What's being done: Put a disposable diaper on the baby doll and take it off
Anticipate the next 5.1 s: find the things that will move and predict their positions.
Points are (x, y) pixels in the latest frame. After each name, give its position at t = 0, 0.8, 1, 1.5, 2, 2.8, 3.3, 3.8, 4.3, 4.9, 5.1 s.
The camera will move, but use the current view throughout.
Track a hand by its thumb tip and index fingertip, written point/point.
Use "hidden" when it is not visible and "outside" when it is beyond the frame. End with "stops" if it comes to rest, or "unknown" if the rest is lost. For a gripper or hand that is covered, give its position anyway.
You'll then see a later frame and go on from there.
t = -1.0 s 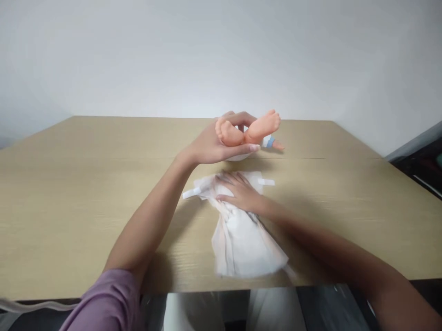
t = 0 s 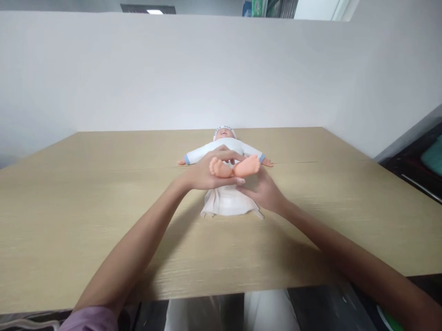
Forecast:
baby doll in white outfit: (227, 154) (227, 162) (227, 162) (229, 172) stops
white disposable diaper: (230, 195) (229, 195) (229, 195) (230, 196) (229, 179) (226, 175) (228, 176) (229, 177) (231, 184) (230, 187) (229, 188)
left hand: (245, 184)/(245, 167) (195, 209)/(217, 201) (199, 208)/(218, 202) (217, 211)/(218, 204) (213, 171)/(214, 172) (217, 158)/(210, 165) (215, 160)/(214, 168) (207, 158)/(209, 162) (251, 160)/(247, 161) (253, 173)/(247, 161) (252, 173)/(246, 160)
right hand: (238, 184)/(238, 162) (260, 191)/(245, 195) (259, 191)/(246, 195) (245, 213)/(242, 198) (248, 173)/(245, 177) (237, 157)/(243, 164) (242, 164)/(244, 163) (259, 174)/(259, 172) (257, 176)/(262, 176) (257, 178)/(264, 176) (257, 178)/(265, 181)

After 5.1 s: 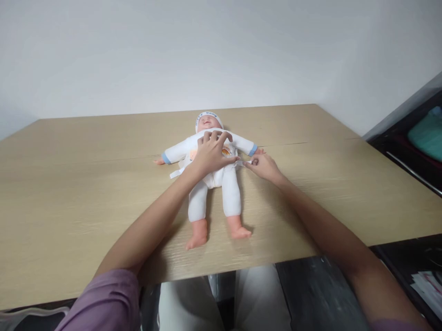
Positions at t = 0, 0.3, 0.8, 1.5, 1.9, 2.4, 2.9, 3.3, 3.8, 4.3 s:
white disposable diaper: (215, 175) (215, 174) (214, 173) (211, 166) (213, 172) (213, 172) (212, 170) (210, 169) (212, 166) (212, 165)
left hand: (237, 159)/(231, 144) (238, 159)/(230, 147) (229, 162)/(230, 139) (184, 170)/(181, 166) (183, 174)/(175, 177) (189, 150)/(184, 161) (197, 145)/(194, 148) (195, 150)/(189, 150) (210, 190)/(202, 191) (208, 186)/(204, 188)
right hand: (244, 163)/(252, 166) (243, 150)/(248, 156) (225, 152)/(225, 151) (227, 164)/(216, 148) (193, 159)/(195, 156) (195, 161)/(194, 142) (201, 149)/(196, 143) (208, 147)/(198, 137) (226, 188)/(227, 190) (221, 193)/(218, 185)

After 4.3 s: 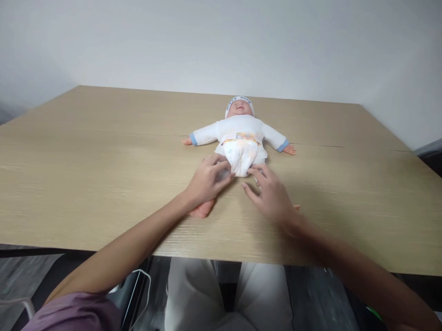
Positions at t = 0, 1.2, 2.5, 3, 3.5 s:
left hand: (234, 174)/(230, 176) (235, 170)/(223, 165) (230, 162)/(227, 166) (231, 165)/(230, 163) (230, 167)/(224, 161)
right hand: (245, 184)/(243, 176) (243, 177)/(250, 168) (251, 168)/(254, 171) stops

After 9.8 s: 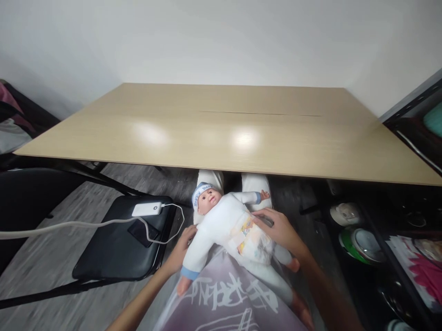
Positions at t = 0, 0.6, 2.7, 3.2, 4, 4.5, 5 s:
baby doll in white outfit: (235, 229) (236, 233) (232, 230) (234, 237) stops
white disposable diaper: (253, 241) (256, 240) hidden (261, 201) (258, 209) (261, 210) (264, 206)

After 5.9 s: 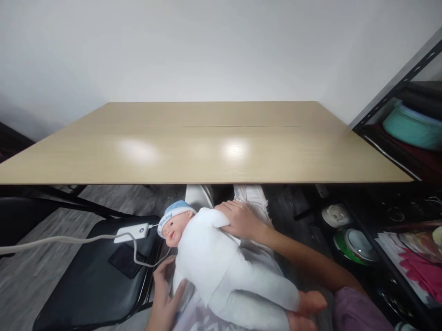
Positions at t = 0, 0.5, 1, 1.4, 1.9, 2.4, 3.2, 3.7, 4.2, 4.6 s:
baby doll in white outfit: (221, 265) (240, 231) (241, 181) (236, 159) (230, 134) (230, 127) (230, 124) stops
left hand: (181, 276)/(174, 265) (197, 225)/(193, 206) (211, 168)/(206, 161) (207, 149)/(200, 148) (208, 126)/(199, 123) (205, 124)/(200, 119) (201, 126)/(196, 120) (192, 122)/(191, 124) stops
right hand: (216, 223)/(215, 215) (257, 192)/(254, 185) (266, 165)/(271, 162) (258, 148)/(263, 147) (253, 129)/(255, 125) (257, 128)/(258, 121) (259, 125)/(259, 120) (266, 123)/(265, 125) stops

